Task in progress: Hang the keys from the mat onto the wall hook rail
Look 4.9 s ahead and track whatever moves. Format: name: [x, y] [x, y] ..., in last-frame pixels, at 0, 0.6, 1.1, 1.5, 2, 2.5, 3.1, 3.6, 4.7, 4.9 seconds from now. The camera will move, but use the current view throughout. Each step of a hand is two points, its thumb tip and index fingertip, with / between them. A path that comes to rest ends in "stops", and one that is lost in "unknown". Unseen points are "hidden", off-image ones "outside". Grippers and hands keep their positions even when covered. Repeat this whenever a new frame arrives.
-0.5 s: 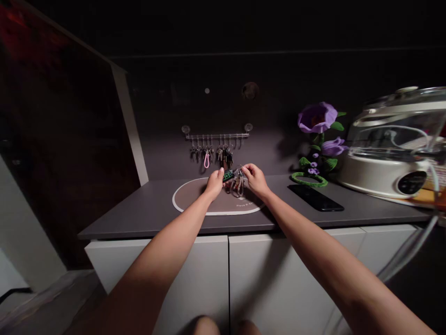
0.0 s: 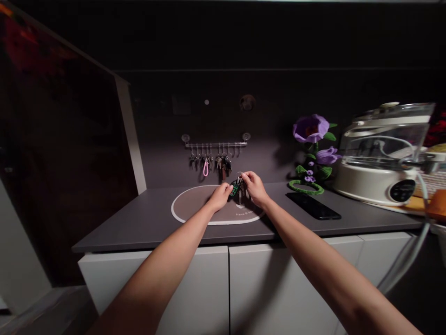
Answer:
key bunch with green and black fob: [238, 188] [240, 174] [234, 162] stops
key with red tag: hidden [231, 192] [231, 192] [231, 192] [231, 192] [231, 192] [231, 192] [232, 192] [234, 186] [236, 184]
left hand: [232, 186]/[231, 192] [226, 182]/[227, 187] [224, 183]/[227, 187] [225, 183]/[226, 188] [223, 183]/[226, 188] [224, 184]/[226, 188] [225, 190]/[226, 188] stops
right hand: [242, 173]/[242, 178] [243, 158]/[243, 164] [239, 148]/[239, 153] [239, 149]/[238, 153] [238, 152]/[239, 157] [238, 155]/[238, 158] [239, 179]/[239, 180] [235, 190]/[235, 191] [236, 180]/[238, 182] [237, 177]/[238, 179]

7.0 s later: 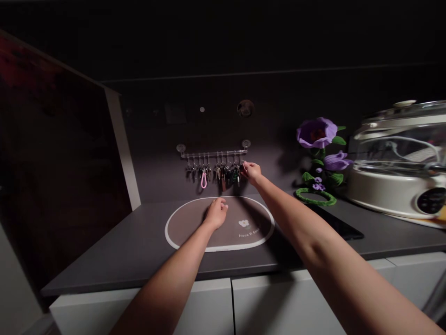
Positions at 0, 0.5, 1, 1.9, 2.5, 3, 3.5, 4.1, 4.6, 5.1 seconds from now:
key bunch with green and black fob: [235, 174] [235, 174] [235, 174] [235, 174] [233, 174] [230, 175] [227, 173] [227, 161] [225, 165] [224, 206]
keys with pink loop: [203, 179] [203, 179] [203, 179] [203, 179] [204, 179] [208, 178] [206, 177] [206, 162] [203, 167] [204, 208]
keys with brown leather strap: [224, 181] [224, 181] [224, 181] [224, 181] [224, 181] [219, 177] [217, 181] [217, 165] [215, 170] [222, 217]
small key set with black head: [187, 171] [187, 171] [187, 171] [187, 171] [196, 172] [199, 171] hidden hidden hidden hidden
small dark and silver key set: [199, 171] [199, 171] [199, 171] [199, 171] [201, 172] [204, 171] hidden hidden hidden [195, 204]
left hand: [225, 206]/[226, 202] [224, 198]/[209, 183] [205, 240]/[186, 195] [195, 170]/[191, 169] [199, 161]/[206, 166] [196, 159]/[208, 164] [199, 161]/[207, 165] [200, 157]/[206, 156] [199, 159]/[202, 158] [196, 197]/[199, 197]
right hand: [243, 161]/[244, 165] [239, 181]/[242, 174] [233, 228]/[245, 186] [238, 166]/[239, 167] [235, 160]/[229, 171] [232, 162]/[224, 168] [231, 160]/[224, 166] [231, 150]/[225, 154] [229, 151]/[225, 156] [221, 191]/[220, 199]

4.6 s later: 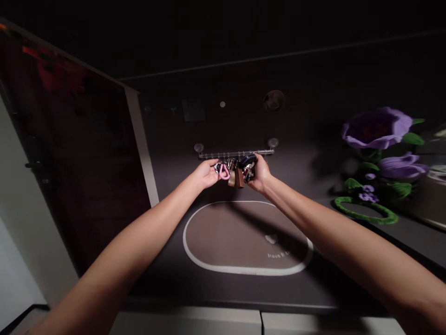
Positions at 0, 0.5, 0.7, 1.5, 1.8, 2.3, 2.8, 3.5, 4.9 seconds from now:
key bunch with green and black fob: [248, 168] [247, 222] [253, 224] [241, 242] stops
key with red tag: [265, 172] [265, 172] [265, 172] [264, 172] [269, 159] [276, 215] hidden hidden [281, 228]
keys with pink loop: [224, 171] [224, 218] [228, 226] stops
keys with brown leather strap: [239, 177] [248, 233] [251, 234] [251, 234] [251, 234] [251, 234] [251, 234] [251, 234] hidden
small dark and silver key set: hidden [215, 212] [218, 222] stops
left hand: [219, 161]/[222, 160] [216, 203]/[219, 205] [212, 206]/[213, 207] [215, 217]/[211, 206] [215, 216]/[212, 208] [211, 213]/[209, 206] [195, 201]/[190, 232] [190, 206]/[188, 235] [203, 212]/[205, 213]
right hand: [254, 153]/[249, 159] [244, 199]/[243, 209] [246, 204]/[254, 212] [257, 176]/[267, 173] [267, 156]/[267, 158] [275, 215]/[275, 213] [253, 195]/[264, 230] [269, 202]/[275, 235] [212, 211]/[210, 210]

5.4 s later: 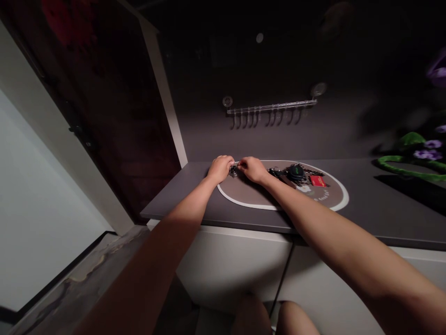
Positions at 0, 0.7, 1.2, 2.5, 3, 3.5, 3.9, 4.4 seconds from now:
small key set with black head: [234, 171] [235, 166] [238, 157] [233, 132] stops
left hand: [232, 162]/[234, 165] [232, 158]/[234, 161] [230, 156]/[231, 161] [227, 157]/[229, 162] [228, 158]/[230, 163] [234, 165]/[235, 168] [237, 175]/[234, 176] [237, 174]/[236, 174]
right hand: [239, 167]/[238, 167] [237, 161]/[236, 162] [239, 152]/[240, 154] [237, 127]/[237, 126] [238, 135]/[239, 133] [244, 160]/[242, 162] [244, 169]/[242, 171] [242, 170]/[240, 171]

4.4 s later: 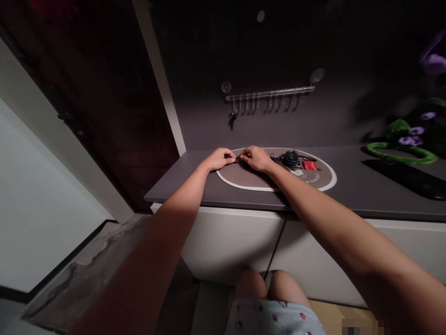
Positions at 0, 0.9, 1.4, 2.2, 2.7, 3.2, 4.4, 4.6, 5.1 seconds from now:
small silver key set: [238, 160] [235, 152] [236, 154] [241, 136] [241, 113] [240, 113] [239, 120] stops
left hand: [236, 160]/[235, 161] [235, 148]/[233, 147] [236, 150]/[235, 149] [238, 149]/[236, 151] [237, 154]/[239, 157] [238, 154]/[239, 157] [237, 156]/[239, 158] [239, 156]/[239, 157] [249, 156]/[247, 156]
right hand: [241, 157]/[239, 158] [237, 151]/[238, 151] [236, 150]/[239, 152] [243, 132]/[246, 134] [244, 110]/[244, 112] [243, 107]/[244, 108] [248, 121]/[249, 119] [251, 129]/[253, 127] [256, 154]/[254, 152]

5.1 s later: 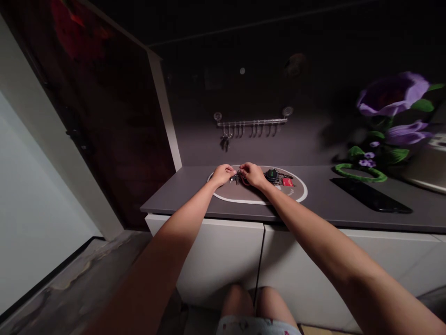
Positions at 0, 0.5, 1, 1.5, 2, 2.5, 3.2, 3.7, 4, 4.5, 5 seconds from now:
small dark and silver key set: [235, 178] [235, 178] [236, 177] [235, 176] [235, 176] [234, 176] [236, 171] [234, 145] [234, 139] stops
right hand: [241, 171]/[239, 169] [240, 173]/[238, 174] [239, 172]/[238, 173] [237, 171]/[236, 171] [235, 171]/[237, 171] [234, 171]/[237, 173] [237, 164]/[239, 165] [237, 141]/[236, 140] [238, 134]/[238, 134] stops

